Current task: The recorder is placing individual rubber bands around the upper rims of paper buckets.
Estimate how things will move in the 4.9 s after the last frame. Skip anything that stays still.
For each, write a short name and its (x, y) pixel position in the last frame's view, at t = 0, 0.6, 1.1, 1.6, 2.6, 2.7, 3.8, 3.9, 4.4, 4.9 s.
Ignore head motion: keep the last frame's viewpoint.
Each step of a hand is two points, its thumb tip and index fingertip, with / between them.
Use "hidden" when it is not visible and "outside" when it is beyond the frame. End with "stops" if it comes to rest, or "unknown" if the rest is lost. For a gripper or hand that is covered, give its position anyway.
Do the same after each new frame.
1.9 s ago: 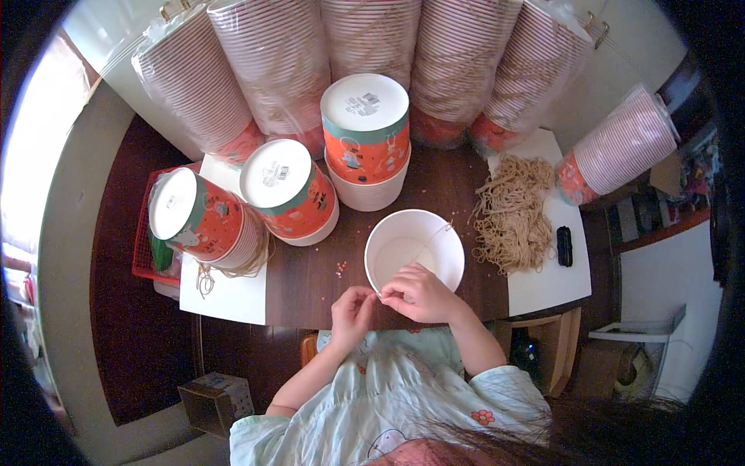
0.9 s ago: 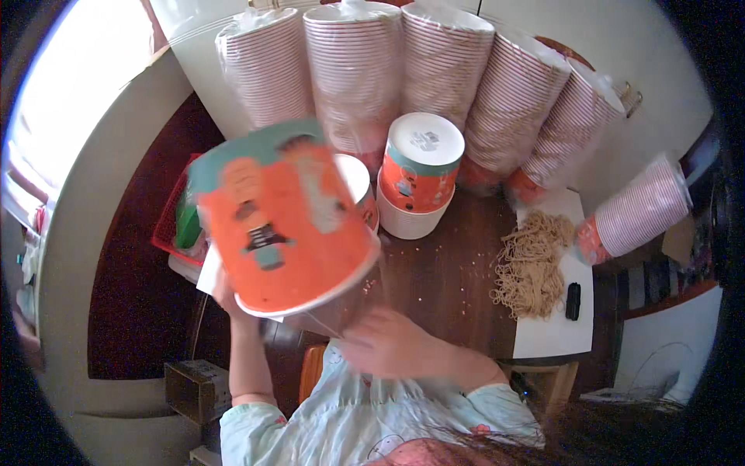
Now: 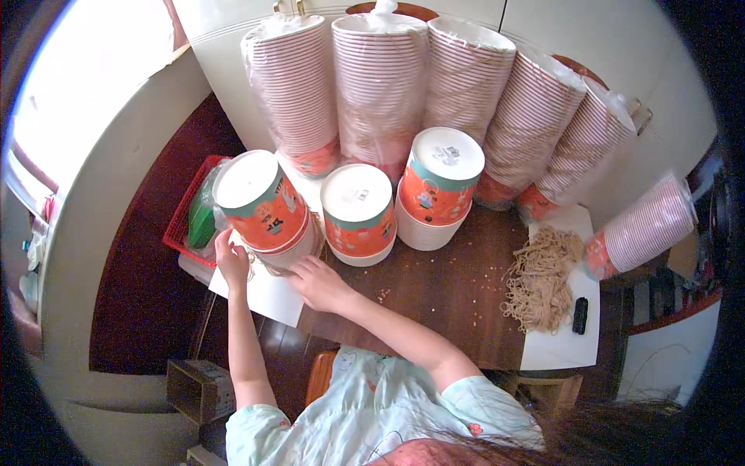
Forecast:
orange and teal paper bucket: (357, 210) (356, 211) (364, 191) (433, 268) (406, 328) (403, 329) (413, 343) (414, 344) (441, 325) (452, 314)
left hand: (237, 242)/(230, 230) (256, 220)/(242, 212) (268, 229)/(246, 214) (352, 273)/(344, 243) (398, 290)/(393, 281) (398, 291)/(394, 281) (412, 305)/(404, 301) (411, 305)/(404, 300) (405, 300)/(404, 285) (411, 311)/(407, 285)
right hand: (301, 287)/(297, 279) (360, 231)/(367, 216) (373, 216)/(387, 199) (498, 258)/(491, 252) (448, 322)/(451, 319) (447, 323)/(450, 317) (423, 304)/(416, 301) (422, 301)/(417, 302) (490, 278)/(491, 274) (506, 276)/(504, 272)

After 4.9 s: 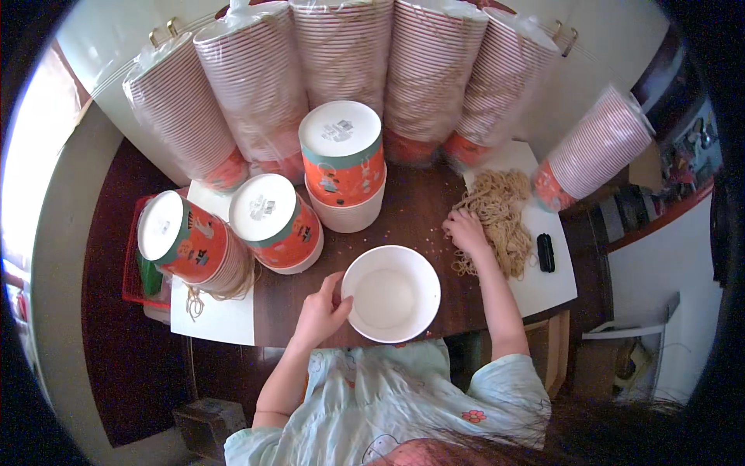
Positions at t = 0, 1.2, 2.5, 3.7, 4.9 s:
piece of tan twine: hidden (428, 244) (427, 246) (424, 248) (344, 295)
left hand: (351, 299)/(340, 273) (365, 314)/(353, 288) unknown
right hand: (452, 231)/(448, 228) (364, 292)/(365, 289) (363, 298)/(364, 294) (355, 297)/(355, 294) (422, 285)/(421, 279)

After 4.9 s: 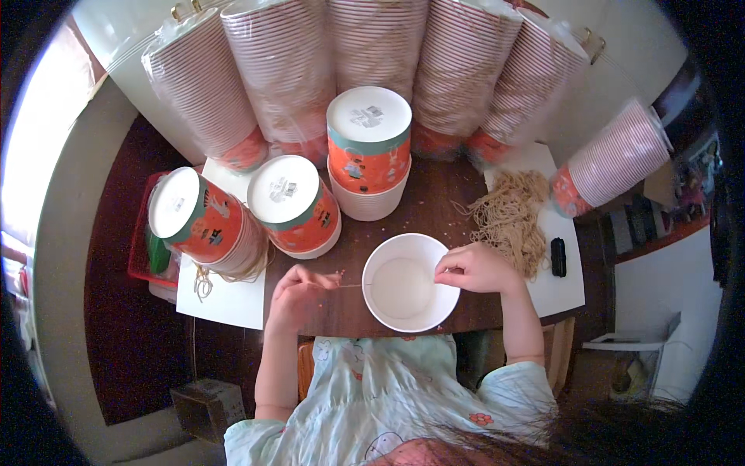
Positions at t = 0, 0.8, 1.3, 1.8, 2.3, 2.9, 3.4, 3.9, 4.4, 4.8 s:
piece of tan twine: (363, 285) (372, 251) (365, 255) (358, 253) (357, 258) (357, 259) (361, 260) (366, 285) (365, 283) (355, 284)
left hand: (309, 284)/(310, 286) (367, 276)/(370, 278) (360, 275)/(358, 275) (360, 276)/(355, 272) (354, 283)/(350, 274) (355, 276)/(355, 271) (358, 279)/(356, 275) (354, 285)/(349, 274) (358, 284)/(352, 271) (339, 278)/(333, 269)
right hand: (442, 280)/(441, 274) (392, 268)/(384, 265) (383, 277)/(385, 273) (366, 283)/(368, 275) (369, 278)/(373, 273) (369, 278)/(372, 273) (372, 278)/(374, 268) (376, 294)/(377, 278) (374, 288)/(371, 283) (375, 284)/(375, 280)

